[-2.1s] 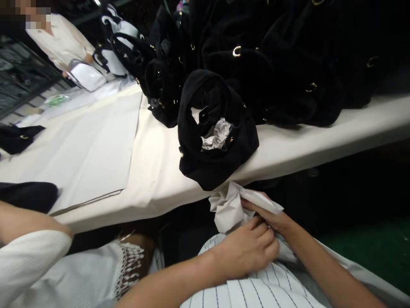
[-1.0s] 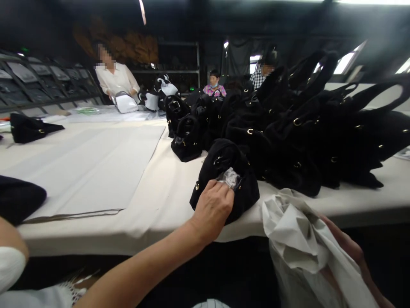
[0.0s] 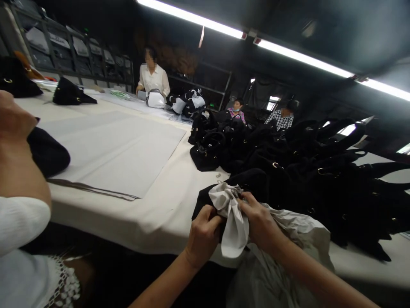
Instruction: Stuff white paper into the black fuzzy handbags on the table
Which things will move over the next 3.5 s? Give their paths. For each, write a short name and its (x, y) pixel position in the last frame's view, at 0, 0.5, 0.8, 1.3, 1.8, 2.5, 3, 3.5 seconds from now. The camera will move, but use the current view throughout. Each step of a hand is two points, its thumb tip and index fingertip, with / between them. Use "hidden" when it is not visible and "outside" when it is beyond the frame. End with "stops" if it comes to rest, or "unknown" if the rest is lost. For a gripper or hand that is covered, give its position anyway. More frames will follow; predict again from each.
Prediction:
black fuzzy handbag: (225, 204) (229, 203) (231, 198) (228, 201) (220, 204) (219, 209) (214, 209) (215, 209)
crumpled white paper sheet: (272, 252) (280, 271) (277, 269) (265, 246) (274, 244) (252, 251) (246, 240) (247, 251)
left hand: (215, 219)/(224, 223) (220, 208)/(215, 193) (221, 210)/(214, 194) (221, 216)/(219, 213) (219, 220)/(220, 222) (206, 228)/(203, 229) (204, 229)/(207, 222) (198, 223)/(198, 226)
right hand: (242, 210)/(230, 201) (239, 223)/(233, 219) (242, 210)/(240, 203) (226, 219)/(221, 217) (217, 196)/(214, 202) (220, 226)/(204, 223) (203, 216)/(200, 222) (209, 225)/(208, 235)

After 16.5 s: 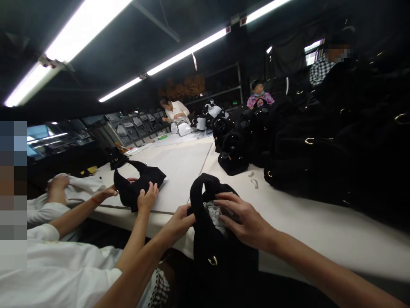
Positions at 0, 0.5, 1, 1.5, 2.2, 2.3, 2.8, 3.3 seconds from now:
black fuzzy handbag: (221, 240) (223, 239) (227, 249) (230, 243) (272, 259) (272, 261) (313, 236) (282, 218)
crumpled white paper sheet: (216, 217) (227, 221) (240, 247) (252, 250) (278, 255) (280, 258) (295, 217) (268, 200)
left hand: (154, 182)/(160, 177) (211, 207)/(212, 197) (232, 232)/(231, 216) unknown
right hand: (221, 215)/(211, 205) (245, 218)/(247, 206) (253, 246)/(250, 215) (247, 235)/(241, 207) (300, 247)/(280, 214) (305, 252)/(283, 218) (300, 177)/(283, 175) (289, 220)/(268, 205)

